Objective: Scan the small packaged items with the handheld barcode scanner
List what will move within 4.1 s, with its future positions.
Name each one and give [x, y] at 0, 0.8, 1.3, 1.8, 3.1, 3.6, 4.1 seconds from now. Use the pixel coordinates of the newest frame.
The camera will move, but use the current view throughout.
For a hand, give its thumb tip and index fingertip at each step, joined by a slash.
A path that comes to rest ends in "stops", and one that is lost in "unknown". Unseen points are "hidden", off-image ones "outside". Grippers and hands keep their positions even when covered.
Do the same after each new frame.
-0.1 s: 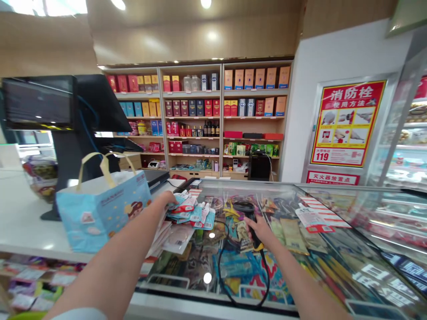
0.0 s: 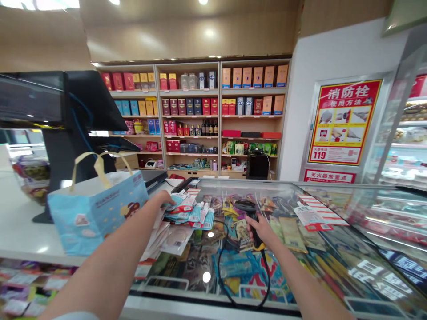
black and yellow barcode scanner: [250, 214] [249, 214] [247, 218] [247, 219] [325, 219] [272, 212] [245, 214]
light blue spout pouch: hidden [209, 188] [216, 198] [218, 199] [304, 218] [305, 226] [305, 226]
right hand: [243, 218]/[248, 221] [244, 217]/[247, 223] [242, 221]/[247, 231] [241, 221]/[246, 227] [312, 218]/[320, 225] [264, 213]/[269, 219] [239, 217]/[244, 223]

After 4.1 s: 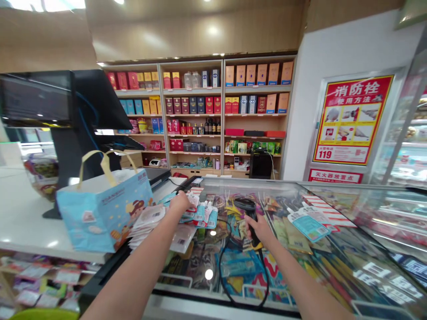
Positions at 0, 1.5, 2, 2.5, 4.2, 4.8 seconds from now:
black and yellow barcode scanner: [249, 213] [247, 218] [304, 212] [342, 217] [257, 215] [258, 215]
white and red spout pouch: [191, 203] [217, 195] [272, 206] [309, 210] [308, 215] [308, 215]
light blue spout pouch: hidden hidden hidden hidden [199, 212] [221, 219]
left hand: [193, 203]/[185, 196] [212, 200]/[212, 197] [268, 209]/[265, 200] [313, 225]/[300, 206] unknown
right hand: [242, 216]/[247, 223] [241, 220]/[246, 227] [295, 212]/[300, 218] [332, 214]/[334, 222] [250, 217]/[255, 223] [251, 216]/[256, 224]

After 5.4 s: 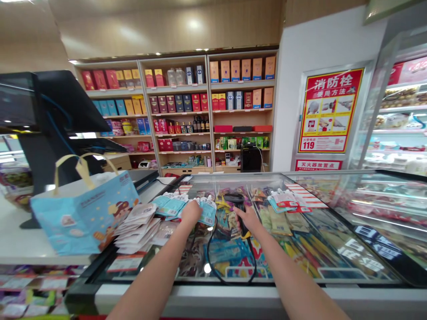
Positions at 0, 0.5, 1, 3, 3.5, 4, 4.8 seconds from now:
black and yellow barcode scanner: [238, 205] [237, 208] [233, 211] [251, 200] [232, 208] [232, 205] [230, 212]
light blue spout pouch: [206, 212] [208, 193] [207, 193] [291, 199] stops
light blue spout pouch: [173, 206] [173, 206] [173, 206] [173, 206] [179, 209] [201, 193] [201, 197]
left hand: [199, 210]/[198, 209] [201, 194]/[201, 193] [201, 194]/[202, 194] [204, 193]/[202, 188] [183, 198]/[176, 195] [194, 190]/[195, 191] [193, 194]/[195, 195]
right hand: [231, 207]/[236, 214] [231, 210]/[236, 216] [228, 215]/[233, 220] [242, 201]/[249, 206] [226, 210]/[232, 213] [226, 210]/[232, 216] [225, 215]/[231, 222]

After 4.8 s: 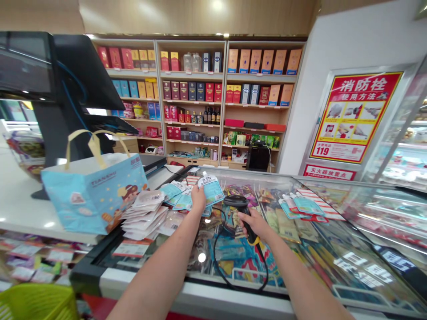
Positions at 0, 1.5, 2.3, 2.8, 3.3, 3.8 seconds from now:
black and yellow barcode scanner: [241, 210] [338, 207] [275, 202] [240, 206] [242, 207] [243, 207]
light blue spout pouch: [211, 190] [303, 200] [304, 205] stops
light blue spout pouch: hidden hidden [188, 199] [193, 202] [196, 193] [216, 188]
left hand: [202, 186]/[203, 187] [288, 197]/[288, 195] [231, 191]/[232, 188] [193, 205]/[184, 197] [193, 186]/[194, 189] [207, 189]/[208, 188]
right hand: [236, 213]/[241, 220] [331, 205]/[328, 213] [267, 202]/[272, 210] [234, 206]/[238, 209] [237, 207]/[241, 215] [238, 210]/[241, 215]

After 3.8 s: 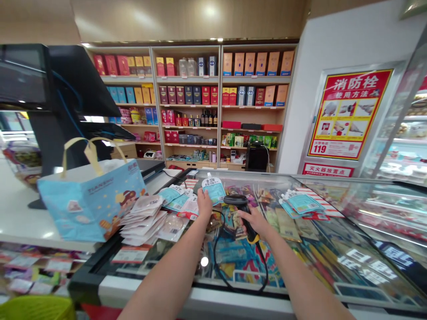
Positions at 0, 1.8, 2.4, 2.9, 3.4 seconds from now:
black and yellow barcode scanner: [242, 208] [307, 208] [255, 203] [239, 204] [240, 204]
light blue spout pouch: [214, 190] [281, 205] [278, 208] stops
left hand: [205, 191]/[207, 191] [268, 205]/[267, 201] unknown
right hand: [236, 211]/[240, 216] [299, 209]/[301, 211] [248, 205]/[255, 210] [233, 205]/[238, 210] [234, 206]/[238, 213]

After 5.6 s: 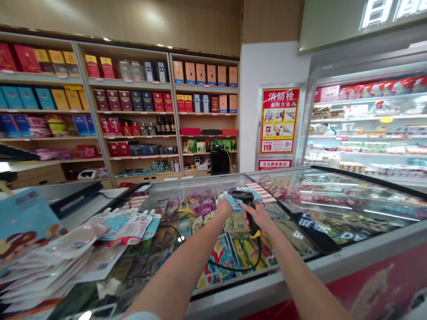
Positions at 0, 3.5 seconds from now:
white and red spout pouch: [134, 228] [232, 198]
left hand: [232, 204]/[231, 202] [222, 199]/[223, 192]

